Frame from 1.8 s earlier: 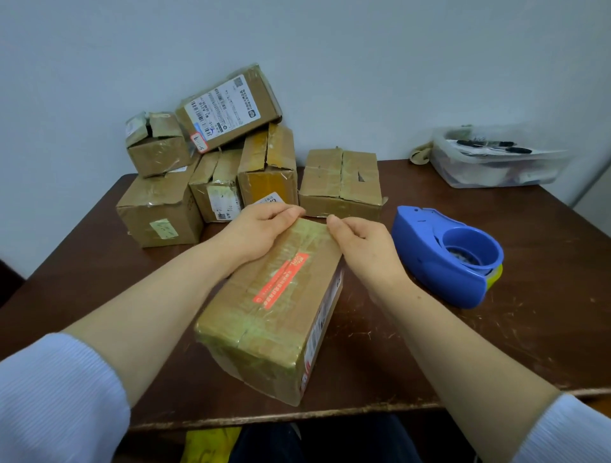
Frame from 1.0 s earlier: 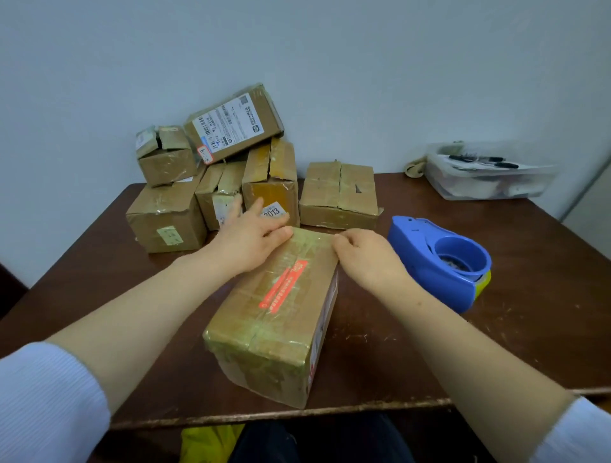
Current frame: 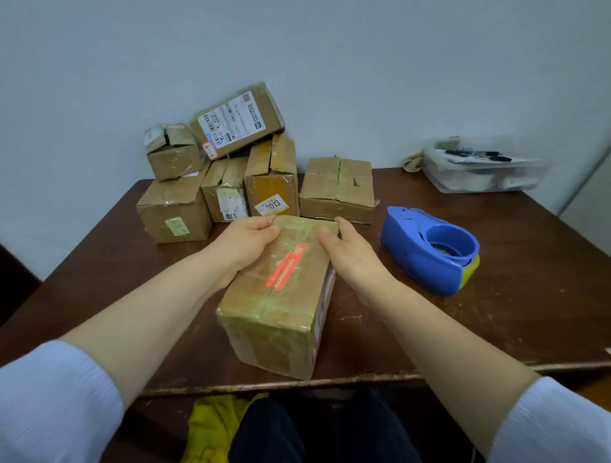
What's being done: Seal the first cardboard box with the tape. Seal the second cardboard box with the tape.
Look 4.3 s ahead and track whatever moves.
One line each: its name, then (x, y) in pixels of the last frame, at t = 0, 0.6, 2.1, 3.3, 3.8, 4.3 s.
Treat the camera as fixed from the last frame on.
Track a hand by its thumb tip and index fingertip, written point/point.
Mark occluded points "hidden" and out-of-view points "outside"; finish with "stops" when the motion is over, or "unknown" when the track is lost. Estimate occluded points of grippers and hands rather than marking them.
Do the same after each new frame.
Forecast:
cardboard box with red sticker: (280, 294) (311, 264) (535, 217) stops
flat cardboard box: (337, 189) (337, 189) (337, 189) (330, 175) (323, 185) (266, 323)
left hand: (283, 225)/(286, 215) (280, 220)/(291, 225) (384, 194)/(376, 179) (301, 169)/(294, 178) (285, 202)/(280, 204) (240, 323)/(208, 339)
right hand: (319, 225)/(337, 213) (335, 215)/(322, 219) (466, 184)/(489, 157) (357, 196)/(343, 191) (350, 203)/(357, 161) (301, 306)/(309, 260)

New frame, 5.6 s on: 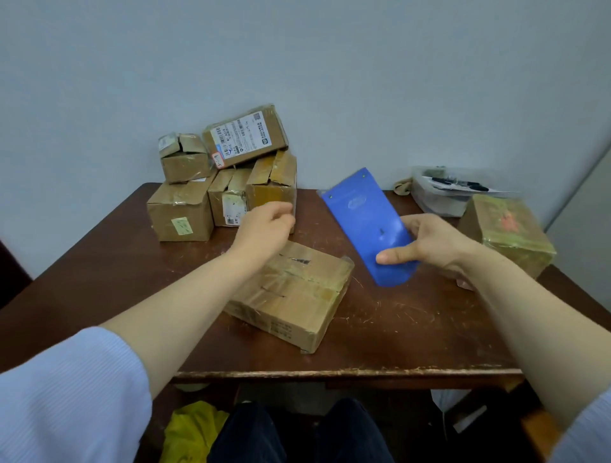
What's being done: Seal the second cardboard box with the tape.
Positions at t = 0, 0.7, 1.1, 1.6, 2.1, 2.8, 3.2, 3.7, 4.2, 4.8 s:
flat cardboard box: (289, 294) (289, 294) (289, 294) (289, 294) (289, 294) (289, 294) (289, 294) (289, 294) (275, 285) (286, 292)
blue tape dispenser: (372, 229) (343, 230) (329, 230) (346, 249) (337, 262) (330, 264) (329, 264) (329, 265) (338, 268) (329, 264)
left hand: (290, 212)/(292, 201) (304, 194)/(311, 194) (270, 211)/(273, 210) (211, 225)/(209, 227) (212, 233)/(214, 234) (219, 239)/(219, 245) (228, 251)/(227, 257) (215, 237)/(211, 223) (259, 229)/(242, 254) (272, 247)/(265, 229)
right hand: (378, 266)/(371, 242) (363, 275)/(348, 240) (323, 242)/(332, 232) (323, 230)/(344, 240) (308, 246)/(335, 252) (296, 250)/(330, 249) (294, 251)/(328, 250) (295, 250)/(328, 250) (310, 250)/(342, 255) (294, 265)/(304, 232)

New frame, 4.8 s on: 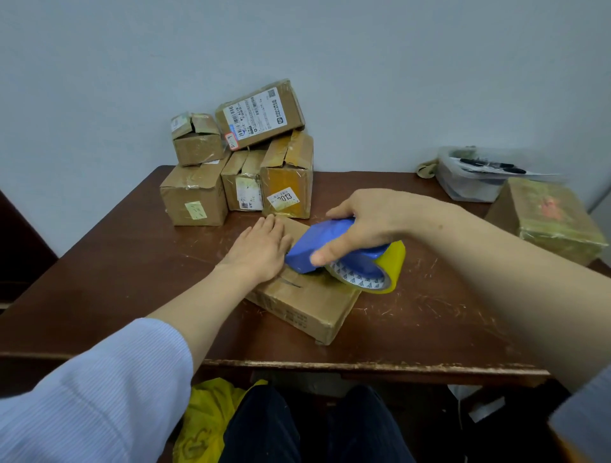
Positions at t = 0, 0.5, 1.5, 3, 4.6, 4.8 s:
flat cardboard box: (302, 282) (300, 283) (294, 285) (312, 286) (285, 260) (287, 262)
blue tape dispenser: (347, 253) (360, 265) (394, 287) (495, 349) (463, 224) (440, 235)
left hand: (287, 234)/(280, 214) (291, 235)/(282, 215) (323, 252)/(321, 225) (363, 273)/(349, 239) (355, 266)/(334, 229) (353, 268)/(335, 232)
right hand: (310, 256)/(321, 219) (349, 267)/(328, 219) (375, 288)/(355, 238) (464, 354)/(424, 293) (427, 230)/(424, 203) (413, 278)/(444, 201)

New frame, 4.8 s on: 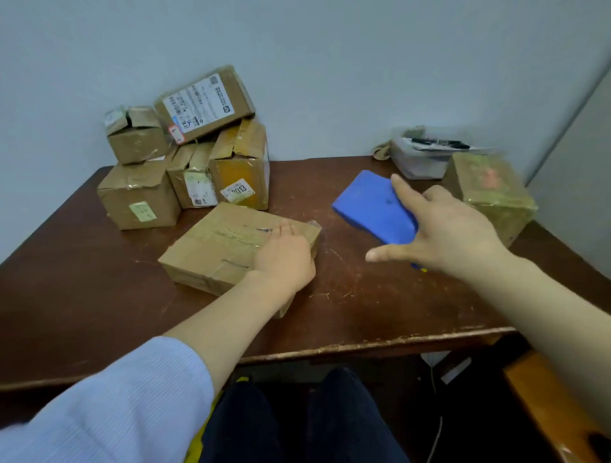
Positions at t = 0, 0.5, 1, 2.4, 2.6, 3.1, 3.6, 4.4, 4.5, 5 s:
flat cardboard box: (241, 255) (242, 257) (241, 257) (269, 268) (266, 268) (247, 262) (246, 261) (256, 263) (256, 269) (264, 280)
blue tape dispenser: (381, 212) (366, 245) (366, 245) (366, 245) (366, 245) (366, 245) (366, 245) (374, 240) (376, 239) (413, 207)
left hand: (311, 254)/(291, 220) (305, 253)/(294, 213) (230, 235)/(209, 207) (235, 255)/(237, 227) (247, 260)/(236, 227) (208, 241)/(196, 262) (249, 251)/(251, 222) (302, 272)/(279, 211) (302, 260)/(269, 212) (307, 232)/(267, 207)
right hand: (363, 257)/(390, 179) (365, 260)/(365, 225) (279, 264)/(277, 242) (237, 258)/(233, 241) (286, 257)/(282, 244) (282, 235)/(294, 230) (250, 254)/(250, 226) (359, 257)/(390, 251) (362, 250)/(392, 253) (427, 185)/(410, 200)

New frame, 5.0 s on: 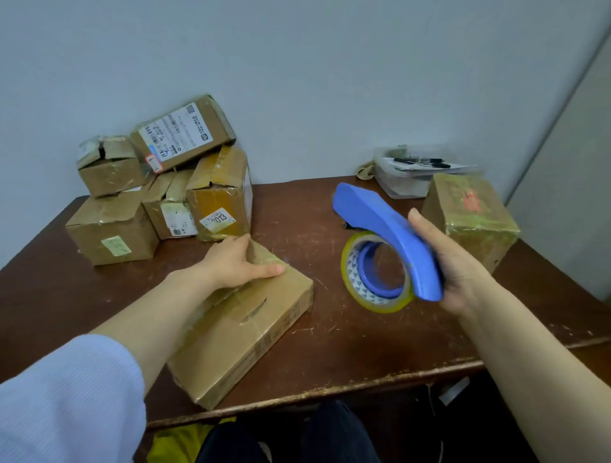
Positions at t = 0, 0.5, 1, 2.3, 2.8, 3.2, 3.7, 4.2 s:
blue tape dispenser: (389, 246) (369, 256) (351, 249) (342, 265) (343, 273) (345, 281) (347, 286) (343, 286)
left hand: (287, 264)/(248, 236) (298, 186)/(314, 220) (296, 188)/(294, 220) (230, 215)/(226, 220) (244, 222)/(238, 227) (249, 229)/(241, 234) (250, 231)/(236, 245) (256, 225)/(247, 241)
right hand: (406, 215)/(390, 231) (383, 218)/(372, 239) (365, 226)/(356, 244) (328, 249)/(355, 267) (328, 258)/(358, 277) (328, 266)/(356, 286) stops

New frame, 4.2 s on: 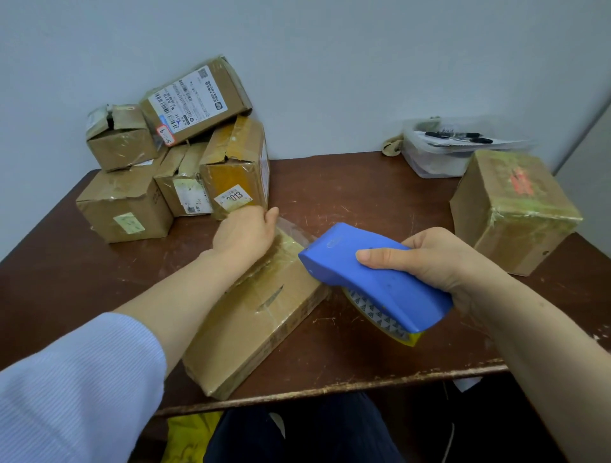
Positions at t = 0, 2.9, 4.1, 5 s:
flat cardboard box: (256, 305) (228, 318) (244, 314) (247, 309)
blue tape dispenser: (376, 280) (422, 238) (404, 252) (404, 252)
left hand: (275, 205)/(264, 221) (322, 253)/(290, 220) (220, 235)/(208, 233) (237, 228)/(238, 230)
right hand: (354, 258)/(382, 278) (372, 244)/(401, 214) (298, 241)/(302, 245) (275, 231)/(275, 229)

